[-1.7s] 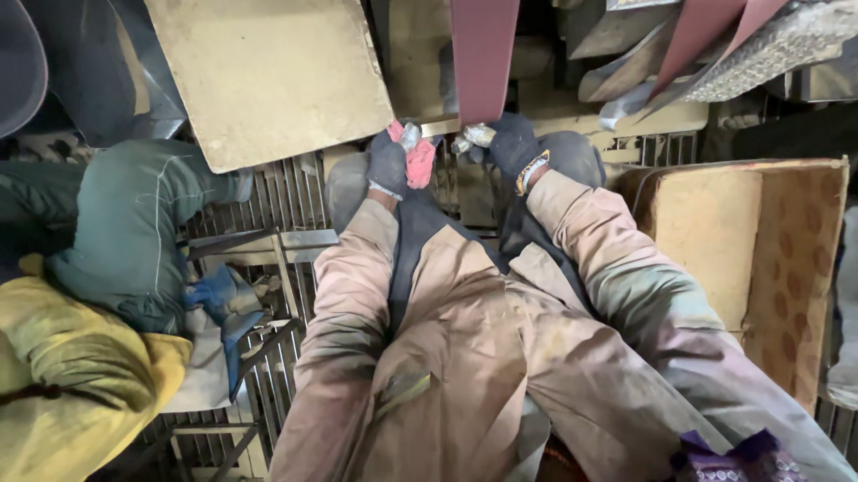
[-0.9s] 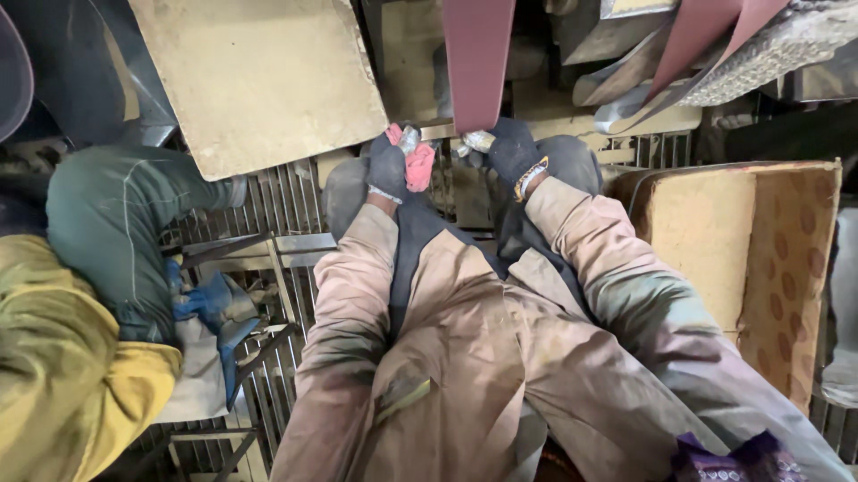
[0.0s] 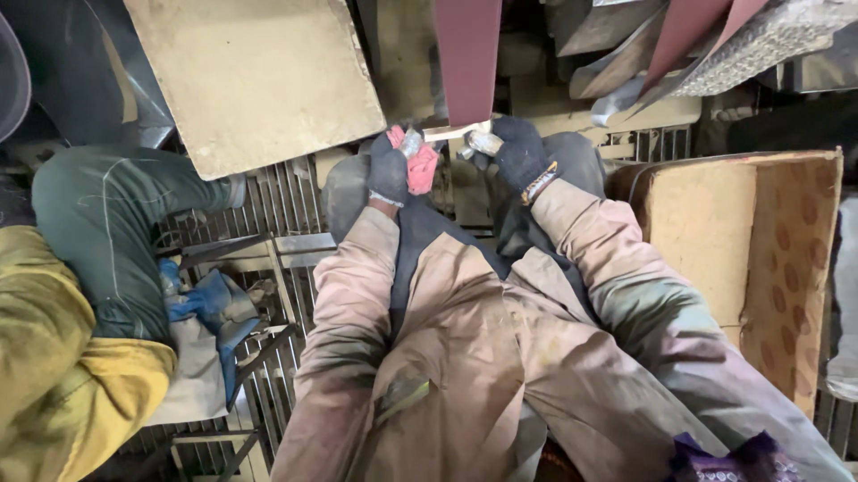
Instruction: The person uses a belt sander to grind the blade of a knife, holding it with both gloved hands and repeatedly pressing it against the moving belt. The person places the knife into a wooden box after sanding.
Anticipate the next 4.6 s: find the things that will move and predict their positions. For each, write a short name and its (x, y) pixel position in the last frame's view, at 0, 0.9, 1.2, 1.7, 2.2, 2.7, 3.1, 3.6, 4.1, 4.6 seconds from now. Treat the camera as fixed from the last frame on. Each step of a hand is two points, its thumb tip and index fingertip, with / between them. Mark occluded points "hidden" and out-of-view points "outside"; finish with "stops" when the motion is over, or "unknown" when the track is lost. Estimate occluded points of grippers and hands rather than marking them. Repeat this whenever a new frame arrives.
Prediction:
knife with pale metallic finish: (454, 131) (461, 129) (461, 133) (467, 134) (470, 146) (494, 206) (488, 136) (488, 131) (484, 130) (480, 130)
left hand: (410, 137)/(404, 142) (409, 142)/(409, 133) (417, 136)/(414, 136) (421, 140)/(419, 142) (425, 160)/(427, 161) (444, 223)/(445, 208) (443, 149)/(434, 144) (439, 143)/(436, 137) (429, 144)/(433, 122) (423, 143)/(430, 121)
right hand: (475, 138)/(470, 139) (484, 141)/(477, 138) (483, 134)/(477, 130) (488, 140)/(481, 132) (499, 165)/(493, 150) (523, 225)/(515, 196) (519, 149)/(516, 135) (515, 132)/(508, 125) (513, 132)/(505, 127) (506, 128)/(498, 125)

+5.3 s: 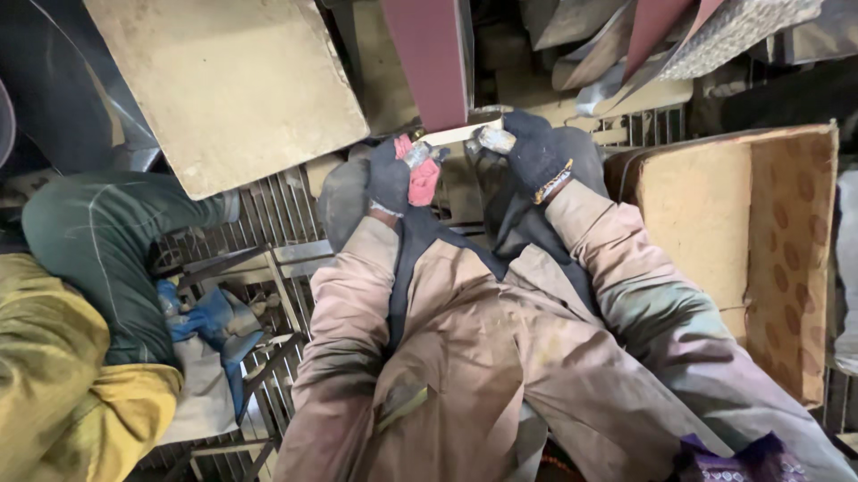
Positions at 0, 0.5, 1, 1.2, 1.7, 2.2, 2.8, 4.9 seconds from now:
knife with pale metallic finish: (459, 134) (458, 130) (492, 233) (499, 243) (481, 242) (445, 145) (441, 134) (456, 205)
left hand: (408, 146)/(406, 126) (409, 144)/(403, 133) (443, 266)/(450, 268) (440, 269)/(442, 275) (430, 264)/(438, 261) (399, 155)/(402, 157) (396, 137)/(395, 123) (415, 240)/(411, 234)
right hand: (485, 128)/(477, 127) (477, 127)/(471, 130) (534, 243)/(502, 202) (543, 256)/(510, 210) (523, 261)/(497, 218) (478, 152)/(468, 142) (463, 140)/(455, 140) (484, 208)/(472, 186)

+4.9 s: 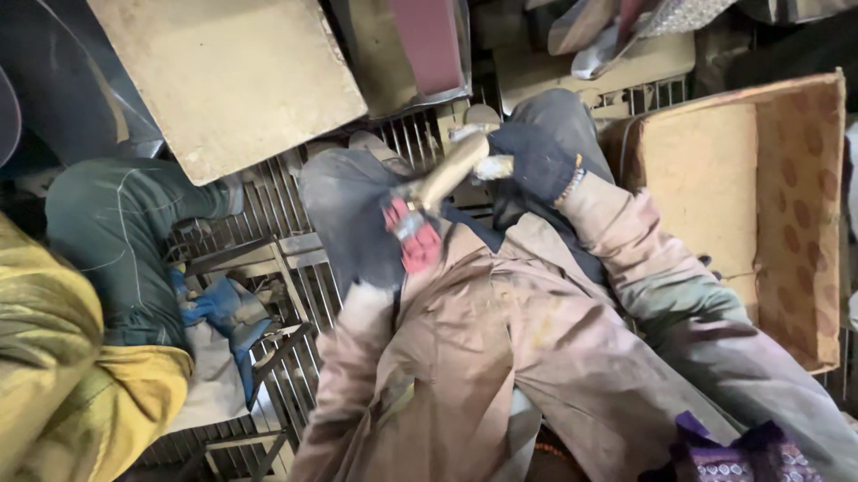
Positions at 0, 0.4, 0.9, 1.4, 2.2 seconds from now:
knife with pale metallic finish: (450, 173) (474, 204) (464, 200) (429, 110) (426, 108)
left hand: (412, 213)/(408, 208) (425, 251)/(432, 246) (416, 228)/(423, 226) (386, 125)/(388, 126) (385, 120)/(385, 123)
right hand: (478, 171)/(466, 150) (503, 205)/(476, 168) (501, 205)/(475, 170) (458, 113)/(450, 109) (445, 107)/(446, 114)

